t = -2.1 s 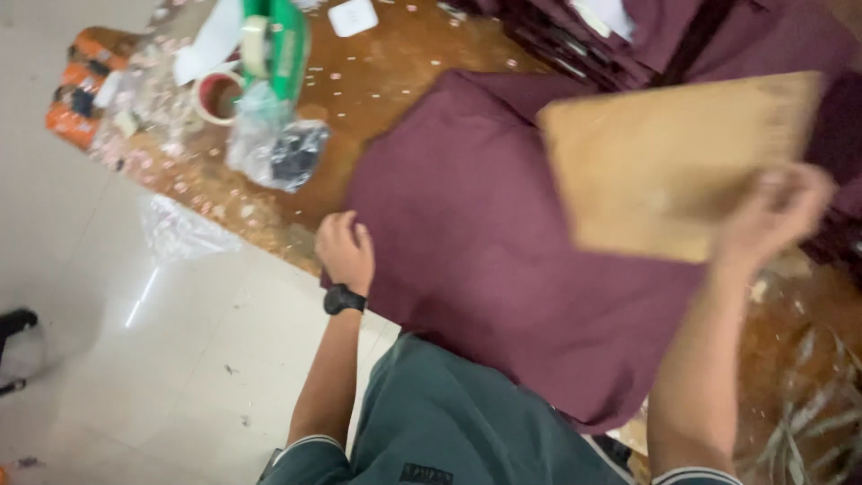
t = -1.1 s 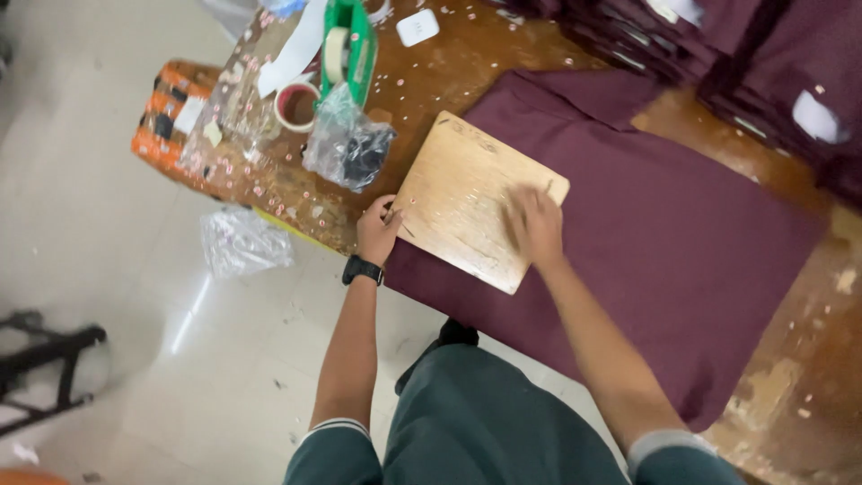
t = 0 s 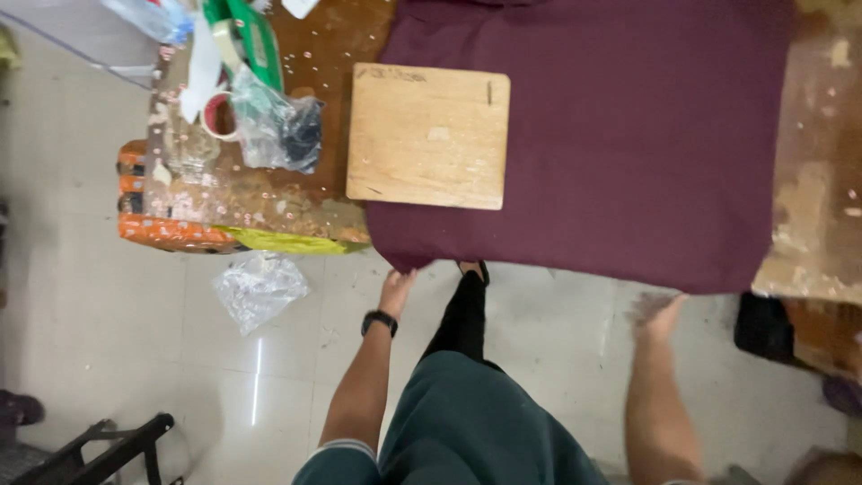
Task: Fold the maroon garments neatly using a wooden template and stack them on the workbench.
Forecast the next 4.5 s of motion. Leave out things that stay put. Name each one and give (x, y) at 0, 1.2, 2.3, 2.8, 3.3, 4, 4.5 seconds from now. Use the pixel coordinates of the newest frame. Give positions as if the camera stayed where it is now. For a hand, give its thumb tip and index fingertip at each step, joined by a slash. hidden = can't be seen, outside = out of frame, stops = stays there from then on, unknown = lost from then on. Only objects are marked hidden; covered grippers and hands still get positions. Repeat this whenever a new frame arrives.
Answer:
maroon shirt: (586, 141) (575, 96) (605, 95) (600, 73) (593, 118) (582, 137) (580, 145)
left hand: (413, 273)/(407, 265) (475, 169)/(482, 149) (493, 163)/(487, 147) (444, 14)/outside (409, 102)/(394, 92) (519, 134)/(516, 113) (634, 190)/(612, 172)
right hand: (686, 298)/(665, 294) (716, 217)/(744, 208) (729, 212)/(754, 205) (725, 23)/outside (750, 155)/(755, 138) (699, 164)/(716, 136) (785, 121)/(800, 107)

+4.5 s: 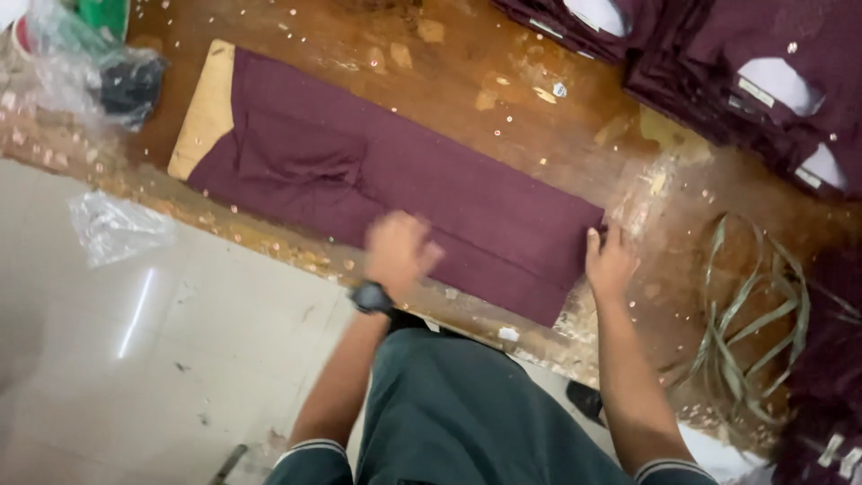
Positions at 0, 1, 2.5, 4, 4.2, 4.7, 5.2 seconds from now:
wooden folding template: (206, 115) (206, 115) (251, 124) (532, 161) (515, 125) stops
maroon shirt: (411, 186) (353, 175) (226, 95) (295, 165) (299, 162) (327, 201) outside
left hand: (436, 246)/(426, 223) (408, 261)/(385, 250) (177, 205)/(164, 198) (270, 229)/(249, 223) (280, 226)/(254, 231) (261, 216)/(253, 196) outside
right hand: (589, 223)/(608, 214) (498, 226)/(476, 211) (281, 59)/(281, 43) (591, 198)/(599, 201) (414, 137)/(420, 131) (365, 197)/(373, 188) (608, 9)/outside

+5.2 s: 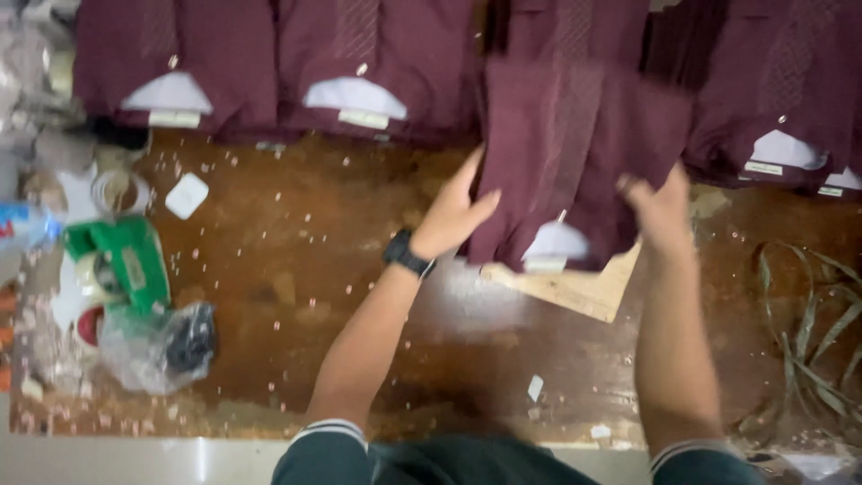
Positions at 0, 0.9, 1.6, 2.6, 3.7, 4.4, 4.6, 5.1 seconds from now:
wooden folding template: (579, 288) (576, 256) (661, 274) stops
maroon shirt: (572, 162) (555, 72) stops
stack of folded maroon shirts: (374, 67) (374, 67) (374, 67) (384, 42) (455, 346) (519, 415) (526, 425) (540, 415)
left hand: (498, 192)/(487, 141) (446, 323)/(442, 296) (381, 279)/(362, 263) (330, 120)/(329, 138) (428, 412)/(423, 391) (429, 422)/(442, 396) (447, 441)/(460, 403) (486, 430)/(490, 398)
right hand: (617, 181)/(637, 147) (529, 323)/(539, 295) (517, 287)/(526, 268) (466, 100)/(474, 101) (525, 337)/(519, 328) (577, 388)/(564, 380) (588, 388)/(570, 379) (608, 355)/(595, 337)

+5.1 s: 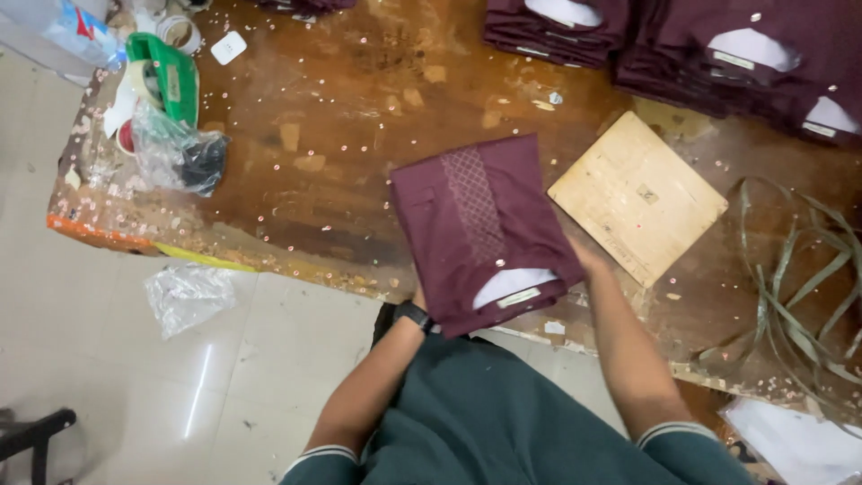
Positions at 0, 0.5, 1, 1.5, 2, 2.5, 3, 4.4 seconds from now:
stack of folded maroon shirts: (485, 232) (461, 220) (411, 177) (406, 123) (409, 100) (410, 87) (419, 85) (427, 75)
left hand: (432, 233)/(447, 233) (397, 232)/(386, 223) (379, 171)/(382, 155) (397, 164)/(404, 156) (405, 164)/(413, 155) (401, 145)/(412, 147) (414, 161)/(417, 160) (421, 155)/(424, 151)
right hand: (563, 204)/(560, 208) (570, 177)/(580, 162) (447, 178)/(433, 154) (441, 164)/(436, 155) (430, 147)/(431, 147) (435, 152)/(435, 145) (428, 141)/(438, 148) (437, 131)/(437, 137)

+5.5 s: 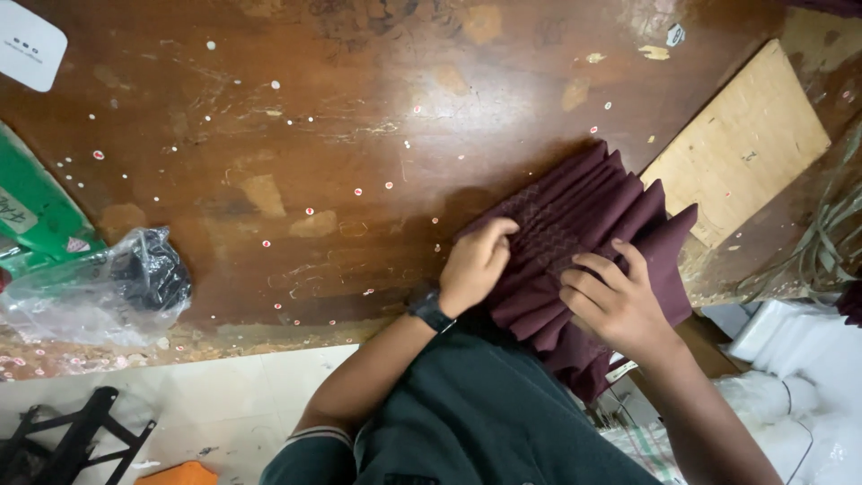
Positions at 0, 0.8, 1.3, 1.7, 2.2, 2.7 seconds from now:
stack of folded maroon shirts: (576, 263) (580, 264) (587, 307) (590, 298) (512, 271) (468, 274)
left hand: (506, 241)/(518, 227) (511, 231)/(516, 223) (561, 225)/(539, 194) (605, 235)/(551, 193) (413, 261)/(398, 231) (437, 354)/(421, 327)
right hand: (567, 297)/(562, 293) (570, 297)/(565, 293) (634, 361)/(658, 336) (658, 359)/(624, 336) (584, 246)/(562, 240) (422, 196)/(407, 170)

